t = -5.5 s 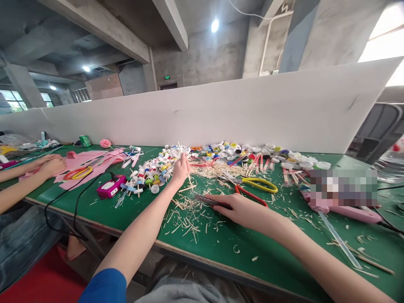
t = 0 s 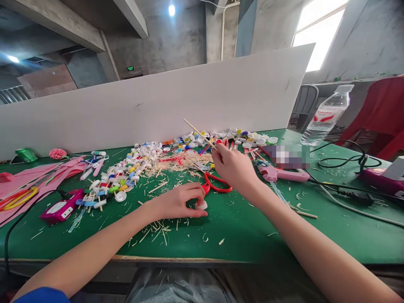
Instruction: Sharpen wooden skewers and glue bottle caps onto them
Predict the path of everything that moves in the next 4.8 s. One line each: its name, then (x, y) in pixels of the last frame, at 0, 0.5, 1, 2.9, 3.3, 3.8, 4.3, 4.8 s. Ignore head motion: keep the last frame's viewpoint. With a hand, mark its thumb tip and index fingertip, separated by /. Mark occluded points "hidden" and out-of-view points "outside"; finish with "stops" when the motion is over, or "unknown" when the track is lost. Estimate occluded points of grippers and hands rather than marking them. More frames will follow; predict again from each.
long wooden skewer: (205, 139) (213, 135) (226, 123) (226, 123) (223, 127) (220, 124) (192, 141) (190, 146)
small metal nail: hidden hidden hidden hidden hidden (207, 158) (197, 180) (195, 183)
left hand: (205, 212)/(196, 207) (202, 208)/(198, 206) (194, 181)/(192, 183) unknown
right hand: (215, 152)/(214, 158) (219, 148)/(223, 156) (226, 138)/(226, 148) (226, 138)/(224, 148) (225, 141)/(225, 151) (223, 142)/(220, 148) (201, 155)/(202, 164) (200, 158)/(204, 167)

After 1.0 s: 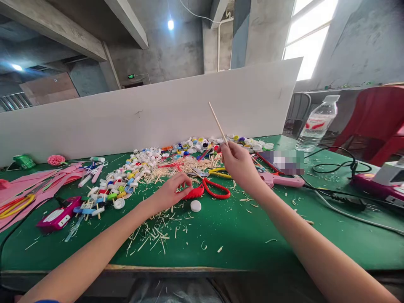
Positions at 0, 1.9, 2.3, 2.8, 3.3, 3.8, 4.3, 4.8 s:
long wooden skewer: (222, 131) (222, 131) (219, 135) (216, 132) (189, 149) (188, 153) (175, 124) (163, 149)
small metal nail: hidden hidden hidden (205, 165) (195, 186) (194, 189) (193, 188) (194, 194)
right hand: (222, 146)/(223, 155) (222, 146)/(220, 154) (222, 148)/(221, 157) (220, 149)/(216, 155) (199, 162)/(199, 170) (198, 165)/(202, 173) (187, 142)/(189, 150) (172, 157)/(173, 164)

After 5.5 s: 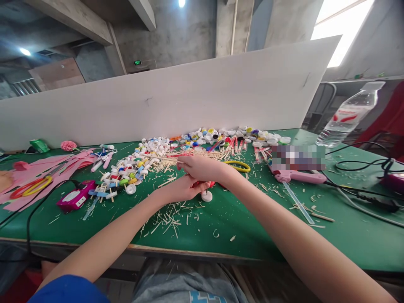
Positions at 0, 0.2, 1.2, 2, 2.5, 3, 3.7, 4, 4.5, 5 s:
long wooden skewer: (173, 156) (172, 161) (170, 160) (175, 167) (178, 171) (185, 155) (184, 129) (198, 123) (209, 104) (202, 106)
white bottle cap: (207, 196) (207, 196) (207, 196) (207, 196) (207, 196) (204, 197) (209, 187) (207, 182) stops
small metal nail: (206, 189) (207, 189) (206, 189) (207, 188) (206, 189) (208, 185) (211, 178) (211, 175) stops
left hand: (208, 185)/(210, 187) (207, 183)/(209, 188) (208, 184)/(211, 186) (204, 186)/(207, 187) (206, 186)/(207, 188) (210, 185)/(208, 187) (217, 192)/(211, 189) (215, 185)/(209, 182) stops

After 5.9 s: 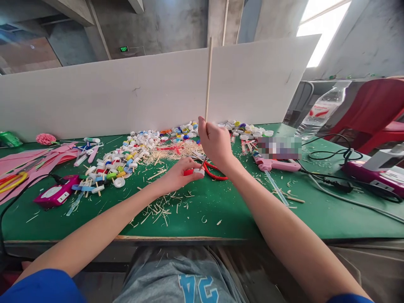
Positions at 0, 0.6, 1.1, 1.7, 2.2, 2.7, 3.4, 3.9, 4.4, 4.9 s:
long wooden skewer: (208, 94) (206, 108) (207, 132) (199, 128) (200, 129) (197, 133) (193, 134) (192, 136) (189, 135) (180, 135)
white bottle cap: (199, 172) (198, 180) (195, 172) (190, 165) (188, 164) (188, 163) (187, 160) (186, 160) (185, 159) (178, 153)
left hand: (204, 173)/(204, 171) (203, 186)/(204, 179) (201, 174)/(201, 169) (195, 165)/(194, 162) (194, 165)/(191, 164) (193, 162)/(190, 163) (193, 161)/(189, 161) (192, 160)/(189, 162) (192, 158)/(189, 160) (183, 152)/(179, 151)
right hand: (199, 121)/(197, 137) (208, 121)/(211, 135) (198, 137)/(201, 149) (187, 149)/(192, 159) (191, 154)/(191, 160) (182, 154)/(198, 162) (181, 145)/(195, 158) (195, 153)/(183, 152) (194, 155)/(184, 157) (205, 154)/(210, 153)

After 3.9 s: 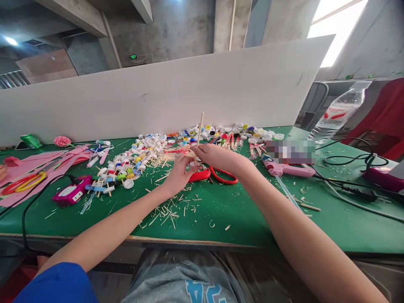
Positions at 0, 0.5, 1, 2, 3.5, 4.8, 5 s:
long wooden skewer: (199, 140) (196, 139) (188, 139) (178, 137) (183, 140) (183, 143) (183, 145)
white bottle cap: (193, 164) (192, 163) (185, 156) (178, 153) (180, 156) hidden hidden
scissors with red and yellow handles: (219, 171) (219, 171) (219, 171) (214, 154) (211, 154) (206, 160) (207, 161)
left hand: (199, 164)/(196, 166) (200, 162)/(196, 164) (190, 156)/(186, 154) (183, 151)/(182, 154) (185, 153)/(183, 155) (180, 148)/(180, 152) (187, 151)/(183, 155)
right hand: (202, 156)/(191, 156) (201, 158)/(191, 160) (212, 158)/(217, 157) (208, 154)/(221, 157) (200, 163)/(215, 161) (206, 161)/(209, 158) (207, 163)/(211, 160)

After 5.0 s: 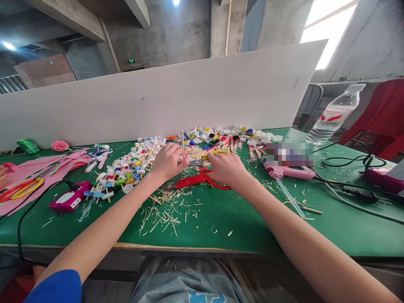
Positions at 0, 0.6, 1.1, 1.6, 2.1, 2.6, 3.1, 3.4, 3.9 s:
long wooden skewer: (183, 149) (182, 151) (184, 148) (194, 139) (191, 139) (187, 144) (180, 150) (184, 146) (193, 140)
left hand: (187, 155)/(182, 158) (195, 158)/(181, 161) (188, 152)/(180, 163) (188, 160)/(179, 159) (186, 160)/(185, 159) (177, 154)/(180, 151) (189, 155)/(181, 164) (188, 151)/(179, 162) (184, 156)/(176, 150)
right hand: (207, 167)/(211, 163) (207, 170)/(209, 166) (204, 171)/(209, 171) (204, 164)/(214, 165) (200, 166)/(210, 166) (209, 166)/(214, 164) (204, 170)/(207, 167) (203, 171)/(206, 169) (205, 164)/(215, 164)

